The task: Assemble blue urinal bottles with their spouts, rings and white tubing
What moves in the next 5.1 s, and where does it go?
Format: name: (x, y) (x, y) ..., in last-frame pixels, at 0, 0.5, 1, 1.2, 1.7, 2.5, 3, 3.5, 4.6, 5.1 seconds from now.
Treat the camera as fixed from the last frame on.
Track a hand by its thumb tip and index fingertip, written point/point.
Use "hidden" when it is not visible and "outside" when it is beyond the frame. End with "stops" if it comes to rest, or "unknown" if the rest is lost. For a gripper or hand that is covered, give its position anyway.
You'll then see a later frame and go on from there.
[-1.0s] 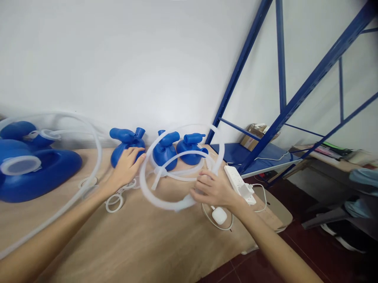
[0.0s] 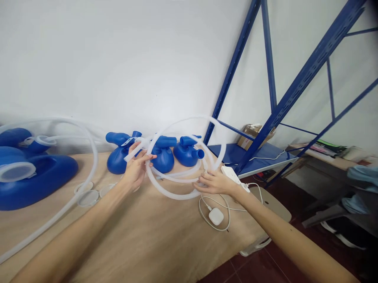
white corrugated tube: (183, 159) (177, 139) (176, 137) (176, 137) (177, 138) (176, 156) (179, 163) (176, 176) (140, 182) (140, 182)
blue urinal bottle: (37, 179) (37, 179) (37, 179) (37, 179) (37, 179) (37, 179) (37, 179) (37, 179) (41, 179) outside
white corrugated tube: (94, 165) (94, 165) (94, 165) (94, 165) (94, 165) (94, 165) (94, 165) (94, 165) (94, 165) outside
blue spout cup: (11, 161) (11, 161) (11, 161) (11, 161) (11, 161) (11, 161) (11, 161) (11, 161) (1, 166) outside
translucent round lid: (15, 172) (15, 172) (15, 172) (15, 172) (15, 172) (15, 172) (15, 172) (15, 172) (18, 170) outside
left hand: (153, 156)/(141, 140) (155, 123)/(156, 124) unknown
right hand: (201, 181)/(193, 185) (195, 151)/(192, 138) (202, 135)/(204, 132) (209, 133)/(208, 135) (203, 127)/(204, 127) (193, 140)/(197, 134) (202, 146)/(202, 146) unknown

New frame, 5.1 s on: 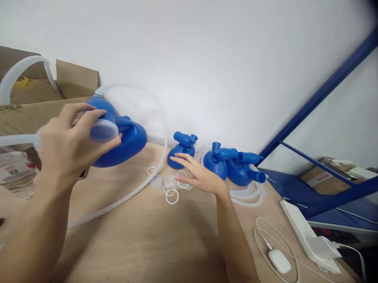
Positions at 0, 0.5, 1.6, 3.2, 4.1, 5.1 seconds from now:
blue urinal bottle: (120, 143) (195, 216) (198, 227) (187, 234) (195, 228) (195, 236)
white corrugated tube: (100, 212) (181, 258) outside outside (219, 278) (141, 210)
blue spout cup: (99, 116) (189, 186) (194, 200) (192, 190) (203, 182) (189, 214)
translucent round lid: (104, 130) (170, 216) (189, 210) hidden hidden (162, 172)
white plastic ring: hidden hidden (185, 209) (180, 191) (196, 181) (178, 229)
left hand: (121, 134)/(107, 112) (180, 218)/(200, 193) (182, 206)/(187, 200) (167, 205)/(174, 208) (196, 192)/(195, 196) (167, 172)/(161, 174)
right hand: (175, 177)/(169, 157) (181, 210)/(169, 202) (188, 217)/(189, 185) (182, 203)/(190, 176) (194, 197)/(199, 171) (188, 226)/(178, 196)

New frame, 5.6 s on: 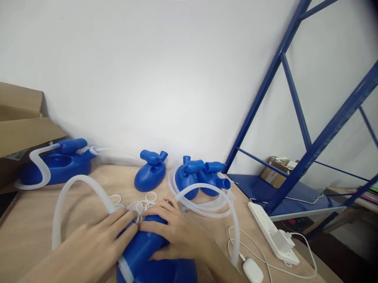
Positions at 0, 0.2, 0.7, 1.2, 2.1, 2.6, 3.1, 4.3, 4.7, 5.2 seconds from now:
blue urinal bottle: (162, 269) (163, 268) (170, 263) (169, 262) (167, 264) (168, 267) (170, 268) (173, 257) stops
white corrugated tube: (62, 197) (63, 192) (62, 197) (44, 203) outside outside (28, 254) (28, 254) (28, 254) outside
blue spout cup: (142, 248) (142, 244) (146, 245) (153, 241) (159, 235) (152, 242) (153, 242) (176, 193) (154, 197) (153, 204)
white plastic ring: (125, 270) (128, 264) (129, 262) (144, 260) (153, 252) (141, 267) hidden (144, 199) hidden hidden
white plastic ring: hidden hidden hidden hidden (124, 225) (123, 226) hidden (144, 214) stops
right hand: (142, 262)/(134, 227) (147, 261)/(138, 224) (148, 263)/(139, 227) (153, 256)/(146, 223) (159, 244)/(151, 219) (159, 239)/(146, 218) (155, 262)/(154, 216) (173, 203)/(177, 179) (166, 211)/(171, 180) (184, 191)/(180, 201)

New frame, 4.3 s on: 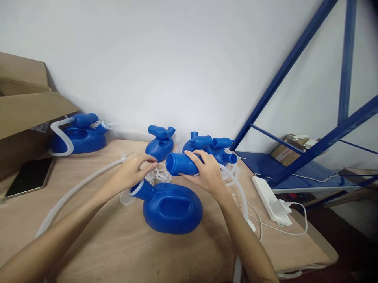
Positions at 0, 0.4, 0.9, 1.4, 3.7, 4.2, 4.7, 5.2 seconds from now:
white corrugated tube: (65, 198) (65, 198) (237, 248) (243, 268) hidden outside (31, 235) (56, 207)
blue spout cup: (183, 164) (162, 165) (163, 171) (161, 169) (178, 189) (182, 190) stops
white plastic ring: (155, 167) hidden hidden hidden hidden (145, 184) stops
left hand: (160, 163)/(159, 162) (159, 175)/(158, 154) (152, 182)/(158, 162) (156, 175)/(154, 155) (175, 202)/(167, 190) (118, 181)/(113, 167) (74, 178)/(70, 182) unknown
right hand: (180, 172)/(184, 152) (173, 177)/(178, 152) (190, 161)/(186, 170) (189, 159)/(186, 162) unknown

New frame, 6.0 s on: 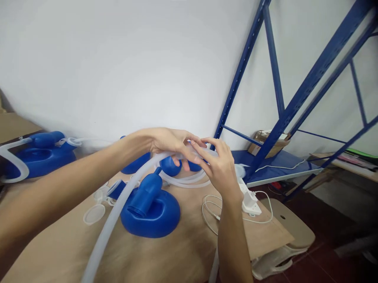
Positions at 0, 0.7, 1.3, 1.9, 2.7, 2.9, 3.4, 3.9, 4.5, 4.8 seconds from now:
blue urinal bottle: (151, 214) (151, 214) (151, 214) (143, 211) (138, 215) (140, 197) (150, 210) (124, 190) (94, 167) (61, 165)
white corrugated tube: (121, 204) (200, 153) (182, 184) stops
blue spout cup: (145, 195) (145, 195) (145, 195) (140, 190) (145, 188) (146, 177) (151, 199) (127, 174) (102, 147) (67, 143)
white plastic ring: (113, 189) (113, 189) (113, 189) (112, 187) (111, 184) (108, 171) (113, 195) stops
left hand: (203, 162)/(210, 154) (173, 123)/(176, 127) (158, 153)/(157, 147) (121, 198)/(131, 177) (110, 196)/(121, 179) (105, 182)/(103, 179) (103, 211)/(95, 207) (113, 196)/(103, 195) (66, 167)/(78, 160) (53, 159)/(51, 160)
right hand: (195, 155)/(190, 140) (257, 177)/(252, 163) (208, 172)/(205, 158) (143, 226)/(146, 167) (136, 209)/(156, 165) (139, 195)/(156, 154) (159, 205)/(149, 174) unknown

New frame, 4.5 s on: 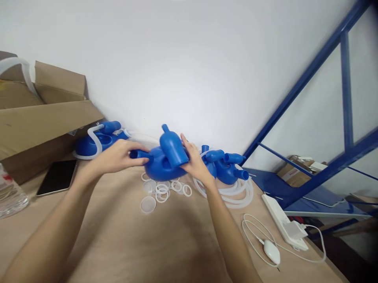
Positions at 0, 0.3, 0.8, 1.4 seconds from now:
blue urinal bottle: (165, 164) (131, 154) (140, 154) (150, 153)
blue spout cup: (173, 148) (140, 137) (147, 137) (154, 137)
left hand: (149, 161)/(151, 154) (127, 148)/(121, 148) unknown
right hand: (174, 163)/(178, 134) (161, 165)/(164, 152) (170, 171)/(168, 159) (184, 172)/(183, 161)

